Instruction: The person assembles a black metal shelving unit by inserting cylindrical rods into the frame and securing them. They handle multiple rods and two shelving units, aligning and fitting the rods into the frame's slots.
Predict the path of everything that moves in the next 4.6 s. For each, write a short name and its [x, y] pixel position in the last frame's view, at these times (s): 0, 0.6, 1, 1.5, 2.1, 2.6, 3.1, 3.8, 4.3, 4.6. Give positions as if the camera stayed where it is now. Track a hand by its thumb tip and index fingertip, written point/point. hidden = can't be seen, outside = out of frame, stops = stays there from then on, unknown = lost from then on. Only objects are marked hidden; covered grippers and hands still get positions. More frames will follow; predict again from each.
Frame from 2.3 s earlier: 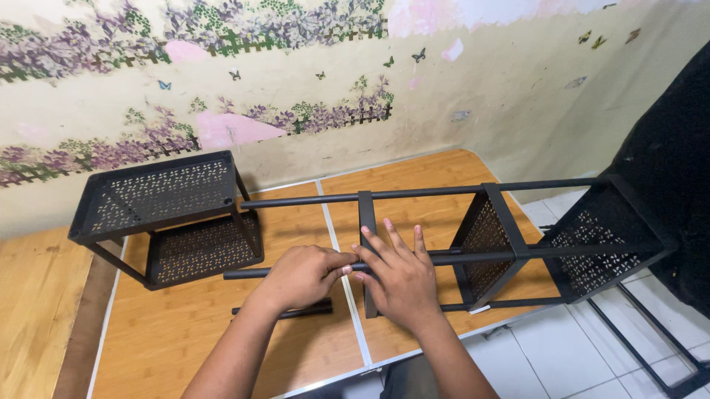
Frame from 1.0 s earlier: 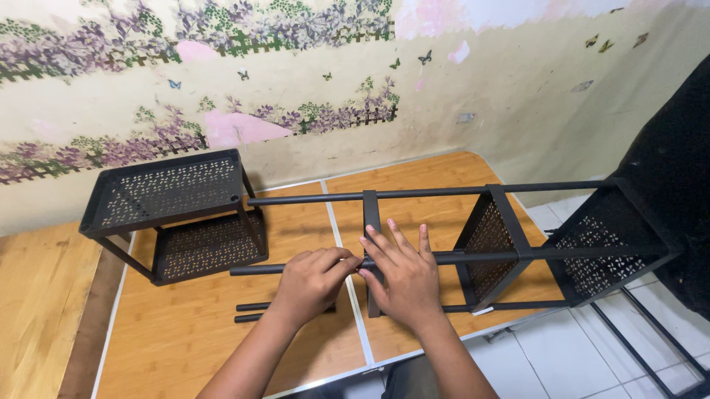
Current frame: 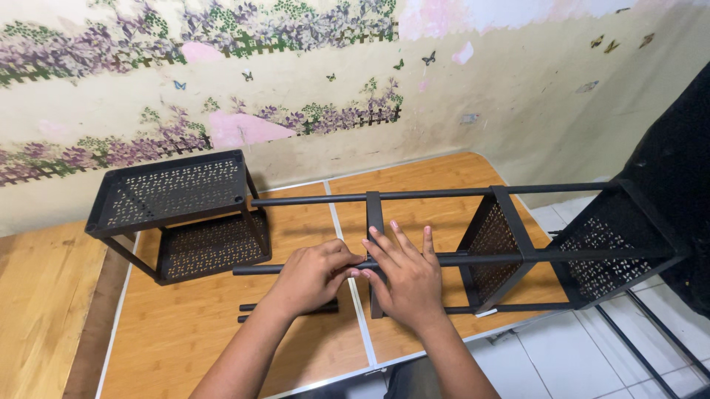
left hand: [356, 274]/[360, 262] [356, 270]/[356, 264] [358, 268]/[359, 266] [358, 268]/[354, 264] [350, 275]/[356, 265] [355, 275]/[356, 263] [358, 274]/[352, 263] [356, 270]/[355, 264] [355, 268]/[358, 264] [356, 272]/[344, 269]
right hand: [364, 271]/[366, 242] [364, 271]/[366, 242] [363, 272]/[364, 242] [363, 272]/[364, 241] [362, 273]/[365, 242] [364, 271]/[362, 248] [364, 270]/[365, 251] [366, 273]/[366, 252] stops

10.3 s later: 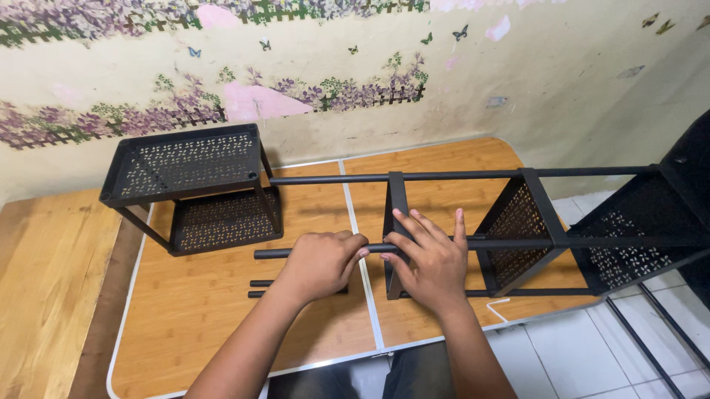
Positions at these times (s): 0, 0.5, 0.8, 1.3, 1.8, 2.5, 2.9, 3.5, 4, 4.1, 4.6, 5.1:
left hand: [367, 254]/[360, 247] [346, 252]/[347, 241] [343, 256]/[336, 242] [337, 253]/[336, 240] [339, 252]/[338, 243] [350, 259]/[368, 244] [356, 255]/[365, 245] [360, 251]/[362, 244] [362, 247]/[359, 244] [361, 245]/[360, 244] [366, 255]/[353, 240] [367, 256]/[351, 244]

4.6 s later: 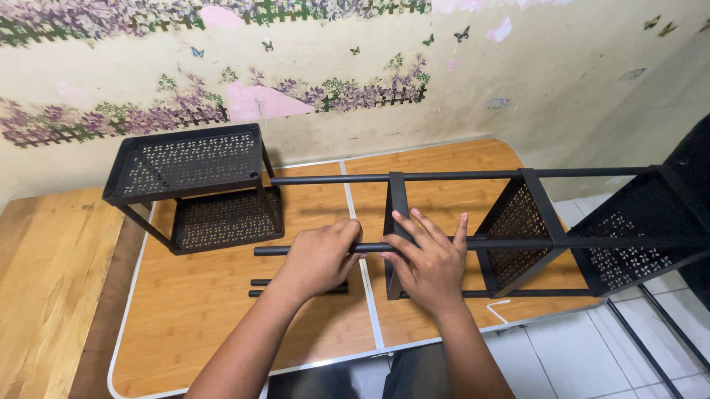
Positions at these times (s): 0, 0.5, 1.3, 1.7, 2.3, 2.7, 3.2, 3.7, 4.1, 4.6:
left hand: [366, 254]/[353, 239] [367, 255]/[351, 244] [371, 251]/[353, 244] [372, 250]/[357, 246] [371, 242]/[364, 249] [359, 254]/[351, 238] [344, 250]/[338, 242] [342, 247]/[334, 246] [347, 255]/[331, 240] [344, 251]/[333, 246]

